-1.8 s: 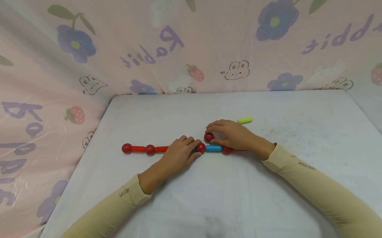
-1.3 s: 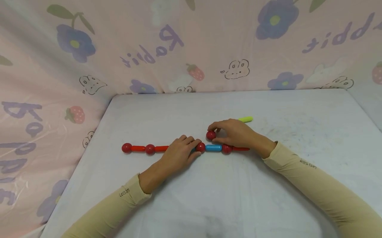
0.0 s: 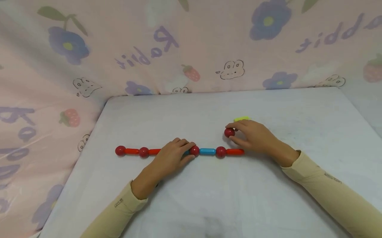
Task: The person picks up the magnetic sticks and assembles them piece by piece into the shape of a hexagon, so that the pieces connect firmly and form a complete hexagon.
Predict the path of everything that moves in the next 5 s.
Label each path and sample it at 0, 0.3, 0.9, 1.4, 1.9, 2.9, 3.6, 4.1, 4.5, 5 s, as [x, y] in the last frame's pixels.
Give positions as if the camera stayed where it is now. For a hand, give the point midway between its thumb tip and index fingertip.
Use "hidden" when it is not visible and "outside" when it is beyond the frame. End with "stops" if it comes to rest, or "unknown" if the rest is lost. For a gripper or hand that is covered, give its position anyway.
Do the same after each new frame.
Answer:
red magnetic ball: [229, 133] [239, 134] [249, 145] [248, 148] stops
right hand: [232, 134] [242, 136] [252, 146] [250, 150] [249, 150] [249, 149] [249, 129] [245, 123] [247, 125] [246, 126]

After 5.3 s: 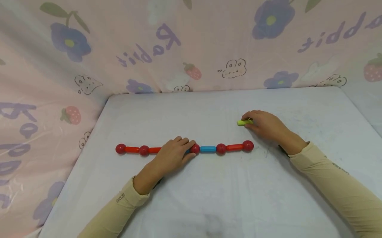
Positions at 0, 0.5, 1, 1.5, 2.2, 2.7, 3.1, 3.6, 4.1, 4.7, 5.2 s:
chain of magnetic sticks and balls: [195, 149] [195, 149] [195, 149] [196, 149] [196, 149] [196, 147] [196, 139] [198, 125] [201, 119] [209, 121] [193, 122]
red magnetic ball: [248, 145] [248, 145] [248, 145] [248, 145] [248, 145] [248, 145] [248, 141] [246, 132] [248, 129] stops
yellow-green magnetic stick: [245, 122] [248, 127] [254, 130] [263, 138] [262, 143] [263, 142] [262, 141] [260, 136] [261, 135] [257, 133] [258, 142]
left hand: [196, 151] [196, 151] [196, 150] [196, 151] [196, 151] [197, 149] [198, 140] [199, 126] [201, 123] [215, 119] [229, 120]
right hand: [248, 125] [251, 129] [258, 133] [267, 141] [266, 147] [264, 146] [263, 144] [260, 138] [260, 137] [255, 130] [253, 131]

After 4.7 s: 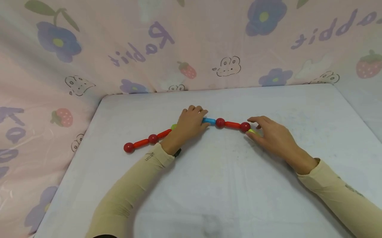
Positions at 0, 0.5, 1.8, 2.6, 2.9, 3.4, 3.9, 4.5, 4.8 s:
chain of magnetic sticks and balls: [204, 120] [189, 122] [201, 114] [203, 112] stops
yellow-green magnetic stick: [252, 132] [253, 141] [245, 141] [240, 143] stops
left hand: [210, 119] [225, 119] [186, 124] [184, 123] [174, 133] [172, 140] [175, 141] stops

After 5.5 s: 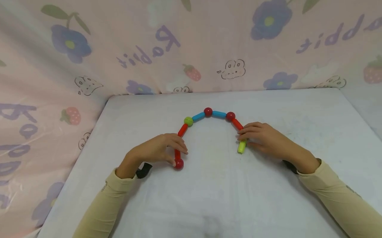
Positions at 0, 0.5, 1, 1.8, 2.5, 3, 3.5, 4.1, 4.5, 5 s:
chain of magnetic sticks and balls: [208, 112] [209, 111] [209, 111] [209, 112] [209, 112] [210, 114] [210, 114] [215, 116] [216, 119] [218, 119]
yellow-green magnetic stick: [242, 146] [241, 147] [238, 148] [228, 147] [219, 149] [214, 151] [214, 151] [213, 154] [211, 153] [210, 152]
left hand: [183, 161] [185, 165] [193, 159] [200, 155] [204, 154] [206, 156] [187, 142] [185, 143] [184, 143] [182, 141]
right hand: [247, 143] [246, 147] [243, 147] [232, 149] [222, 151] [217, 152] [232, 132] [232, 135] [236, 136] [238, 135]

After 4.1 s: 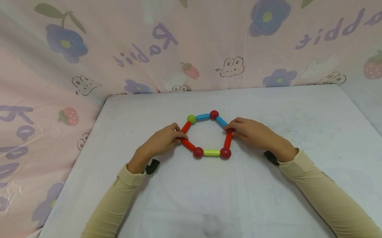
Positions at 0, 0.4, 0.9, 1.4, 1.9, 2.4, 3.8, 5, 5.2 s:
chain of magnetic sticks and balls: [214, 115] [215, 117] [217, 118] [217, 118] [217, 118] [217, 118] [218, 118] [220, 108] [220, 108]
red magnetic ball: [225, 153] [224, 152] [222, 150] [222, 150] [222, 151] [223, 158] [225, 155] [223, 143] [224, 141]
yellow-green magnetic stick: [212, 153] [211, 152] [209, 151] [209, 151] [208, 152] [210, 157] [211, 155] [210, 142] [211, 140]
left hand: [184, 142] [183, 142] [181, 140] [184, 143] [185, 143] [186, 141] [185, 142] [187, 128] [188, 128]
right hand: [231, 134] [235, 134] [238, 134] [237, 134] [237, 136] [233, 139] [237, 136] [236, 126] [237, 124]

